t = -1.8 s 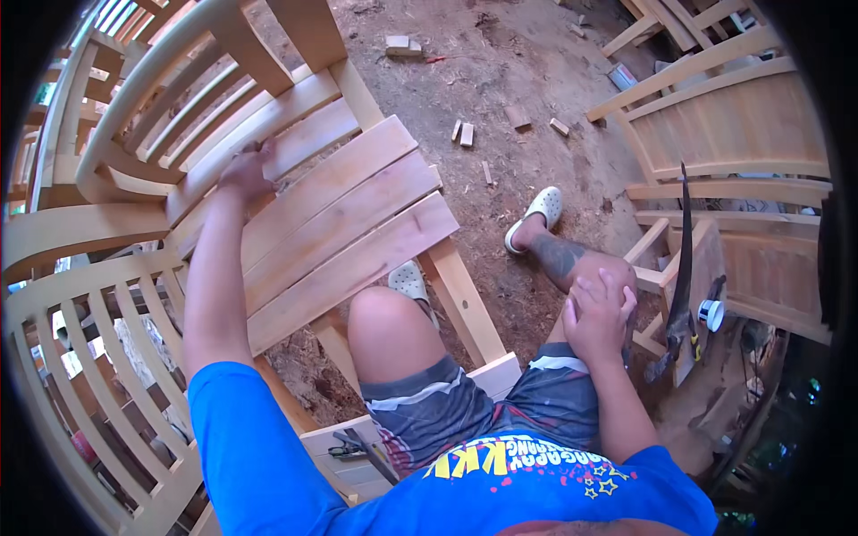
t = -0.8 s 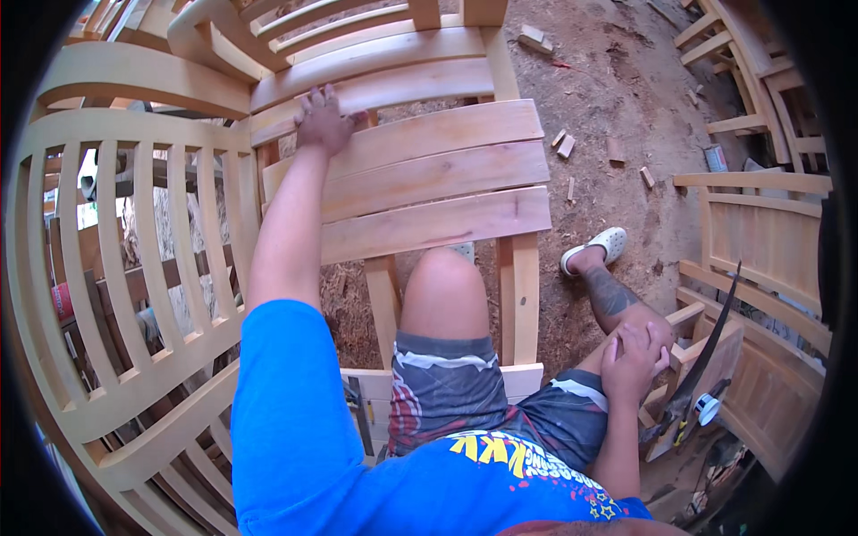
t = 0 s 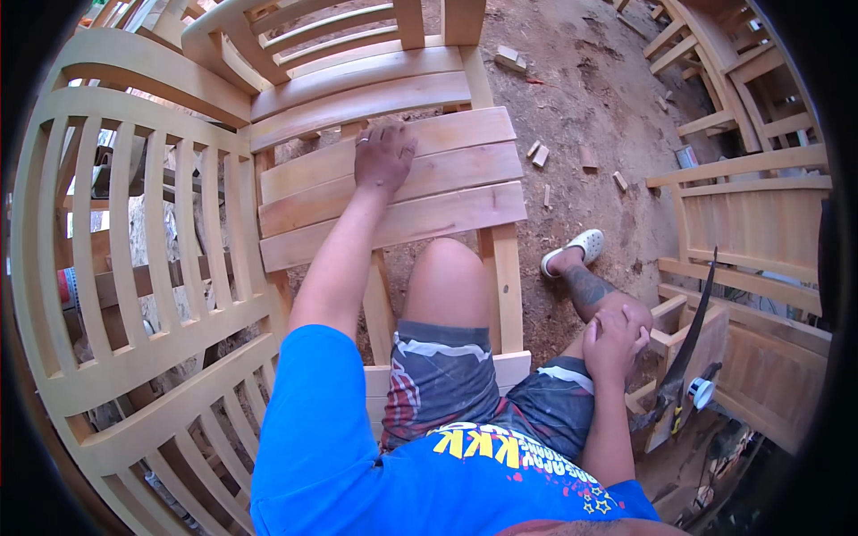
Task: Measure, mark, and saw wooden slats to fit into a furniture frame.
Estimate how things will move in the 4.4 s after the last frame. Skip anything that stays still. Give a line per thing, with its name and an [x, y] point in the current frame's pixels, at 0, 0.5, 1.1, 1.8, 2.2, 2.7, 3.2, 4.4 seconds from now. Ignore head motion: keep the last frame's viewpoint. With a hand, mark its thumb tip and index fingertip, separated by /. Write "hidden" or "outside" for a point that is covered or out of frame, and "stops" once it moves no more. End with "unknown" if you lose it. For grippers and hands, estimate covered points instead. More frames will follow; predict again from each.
long pale wooden slat: [386, 146] [378, 161] [407, 143] [407, 207] [405, 217] stops
metal combination square: [349, 404] [349, 404] [349, 404] [349, 404] [349, 404] [349, 404] [345, 417] [566, 347]
left hand: [421, 149]/[407, 131] [418, 152]/[400, 129] [415, 134]/[388, 133] [385, 216]/[376, 196] [307, 359]/[294, 344] [323, 386]/[315, 363] [341, 396]/[332, 386] [545, 325]/[540, 307]
right hand: [600, 325]/[604, 318] [595, 326]/[598, 320] [592, 327]/[597, 320] outside outside [535, 416]/[532, 399] [514, 363]/[513, 347] [537, 327]/[530, 308]

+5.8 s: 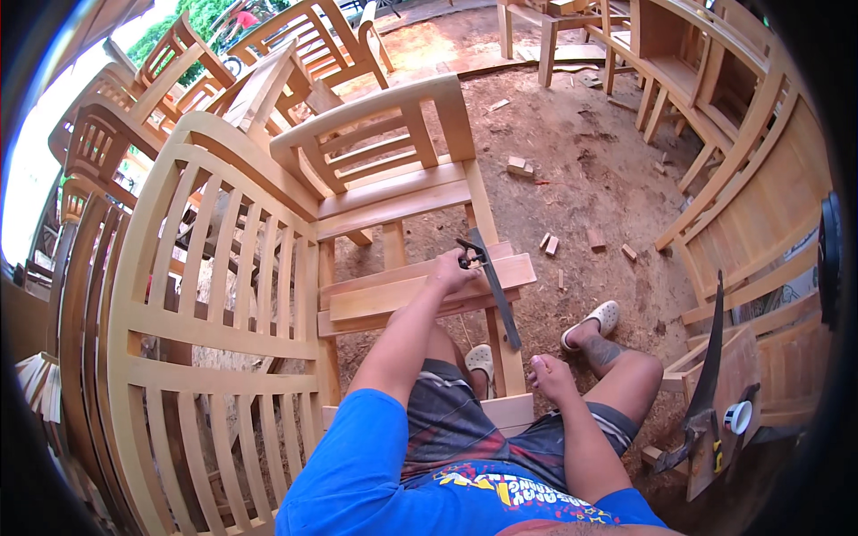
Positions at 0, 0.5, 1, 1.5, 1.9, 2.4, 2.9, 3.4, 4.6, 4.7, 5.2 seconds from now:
metal combination square: [487, 268] [485, 265] [488, 265] [501, 263] [503, 257] [518, 257] [517, 256] [517, 251] [516, 258] [517, 255] [508, 252]
yellow pencil: [532, 375] [528, 378] [530, 379] [536, 381] [547, 361] [560, 365] [535, 281] [525, 287] hidden hidden [554, 360]
left hand: [485, 274]/[469, 265] [478, 272]/[464, 252] [482, 267]/[478, 261] [496, 263]/[492, 258] [496, 260]/[493, 256] [508, 259]/[505, 256] [508, 262]/[503, 259] [510, 260]/[505, 258] [511, 264]/[506, 262] [513, 263]/[508, 261] [502, 256]/[494, 251]
right hand: [538, 358]/[536, 366] [532, 361]/[530, 368] [535, 362]/[533, 371] [534, 363]/[533, 373] [557, 348]/[551, 355] [556, 350]/[557, 348] [543, 274]/[542, 267] [533, 276]/[532, 275] [530, 278]/[529, 277] [536, 296]/[535, 293] [564, 363]/[559, 359]

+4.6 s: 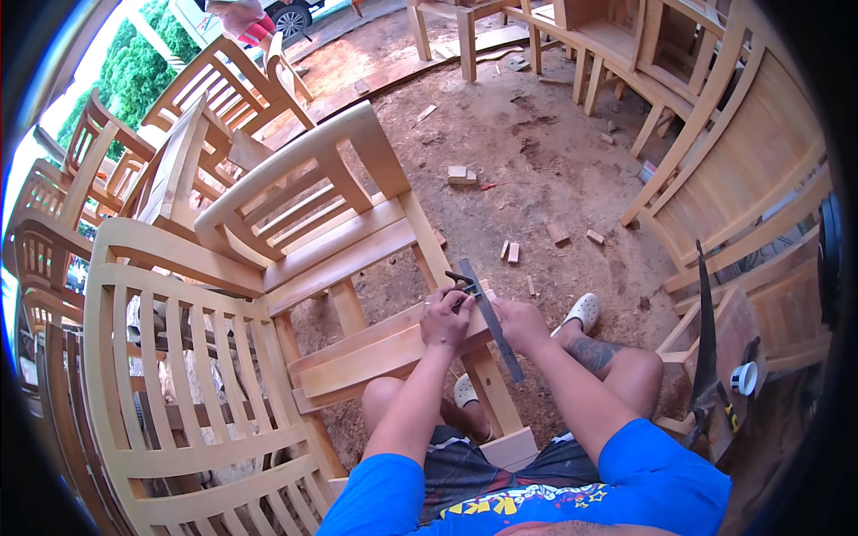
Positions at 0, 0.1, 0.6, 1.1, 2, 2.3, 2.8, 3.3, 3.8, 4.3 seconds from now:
metal combination square: [479, 297] [480, 295] [469, 297] [306, 467] [381, 499] stops
yellow pencil: hidden hidden [549, 382] [543, 375] [539, 376] [538, 379] [475, 433] [412, 414] hidden hidden
left hand: [475, 299]/[469, 298] [476, 298]/[471, 297] [464, 294]/[454, 290] [289, 436]/[275, 417] [379, 494]/[369, 486] [377, 496]/[366, 489] [458, 430]/[457, 417] [428, 409]/[431, 403] [374, 466]/[365, 457] [404, 498]/[395, 491]
right hand: [499, 311]/[498, 308] [509, 328]/[508, 324] [554, 383]/[549, 379] [541, 373]/[544, 373] [539, 385]/[544, 370] [536, 388]/[543, 381] [486, 439]/[489, 428] [657, 377]/[663, 369] [694, 409]/[713, 410] [688, 410]/[694, 408]

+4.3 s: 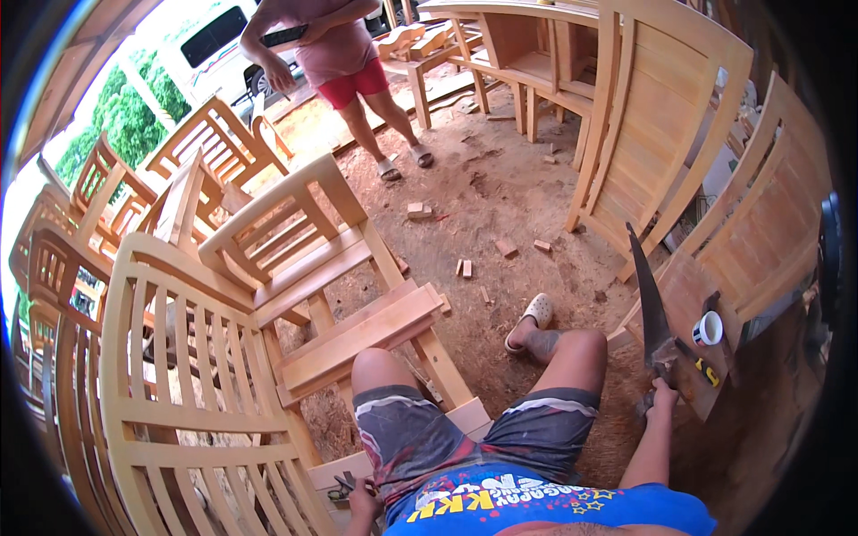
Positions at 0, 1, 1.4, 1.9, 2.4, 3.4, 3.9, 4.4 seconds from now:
hand saw: [653, 316] [528, 271] [488, 292] [483, 330] [455, 323] [489, 327] [469, 317] [484, 334]
left hand: [382, 492]/[373, 485] [387, 483]/[373, 474] [350, 386]/[333, 371] [364, 365]/[345, 339] [365, 364]/[346, 340] [365, 371]/[349, 343] [351, 352]/[349, 345] [351, 352]/[350, 348]
right hand: [659, 380]/[667, 379] [565, 342]/[569, 323] [524, 361]/[527, 342] [513, 391]/[521, 367] [492, 388]/[501, 361] [520, 394]/[527, 367] [507, 390]/[516, 357] [515, 401]/[525, 369]

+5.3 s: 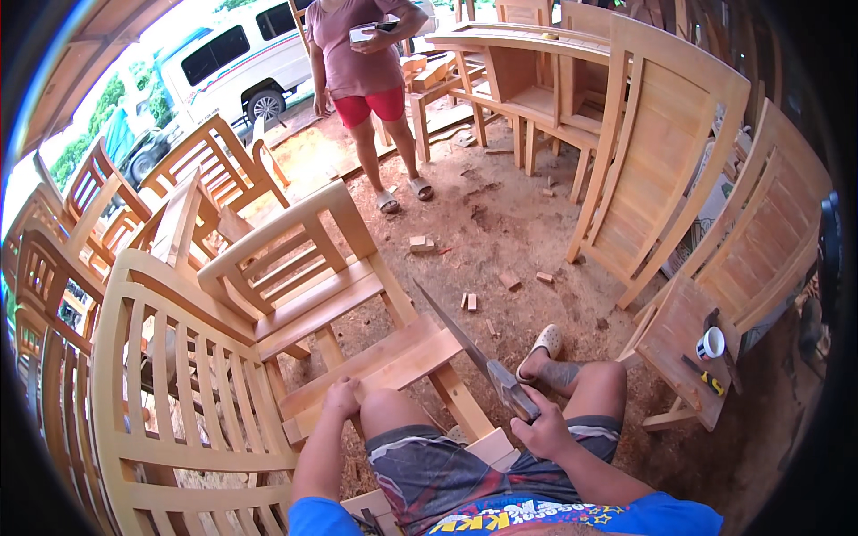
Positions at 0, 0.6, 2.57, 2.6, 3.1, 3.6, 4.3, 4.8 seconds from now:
hand saw: [479, 356] [483, 348] [474, 346] [469, 335] [485, 361] [496, 377] [501, 381] [477, 354]
left hand: [365, 399]/[361, 381] [430, 334]/[425, 337] [450, 326]/[442, 331] [450, 325]/[443, 330] [447, 328]/[441, 332] [433, 330]/[431, 330] stops
right hand: [518, 421]/[523, 388] [526, 416]/[530, 382] [503, 397]/[510, 377] [498, 389]/[505, 371] [520, 420]/[526, 394] [531, 436]/[535, 410] [539, 440]/[544, 410] [507, 404]/[512, 384]

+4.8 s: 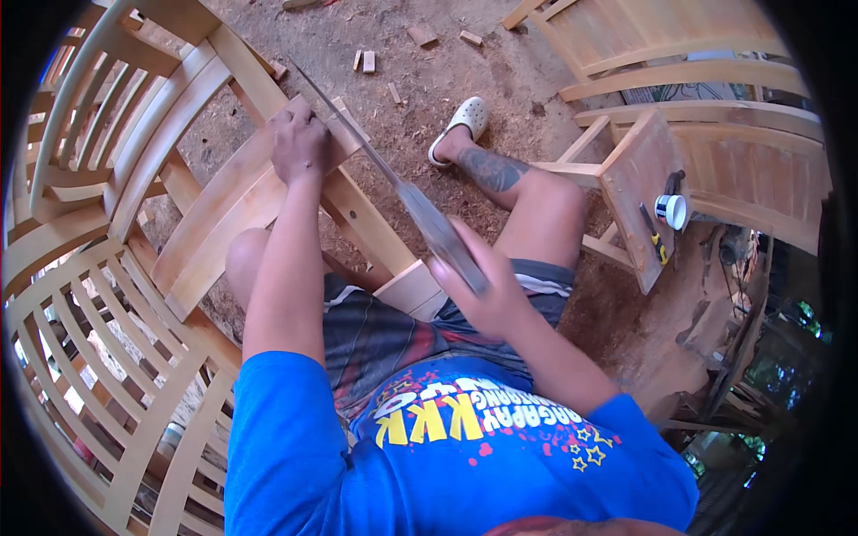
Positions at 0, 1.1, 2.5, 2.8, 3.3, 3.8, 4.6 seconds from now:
hand saw: [385, 170] [335, 93] [332, 102] [431, 224] [392, 178] [336, 92] [361, 141]
right hand: [442, 265]/[446, 222] [369, 161]/[377, 136] [376, 173]/[384, 152] [494, 337]/[497, 288] [445, 282]/[453, 235] [357, 150]/[366, 136] [400, 218]/[403, 181]

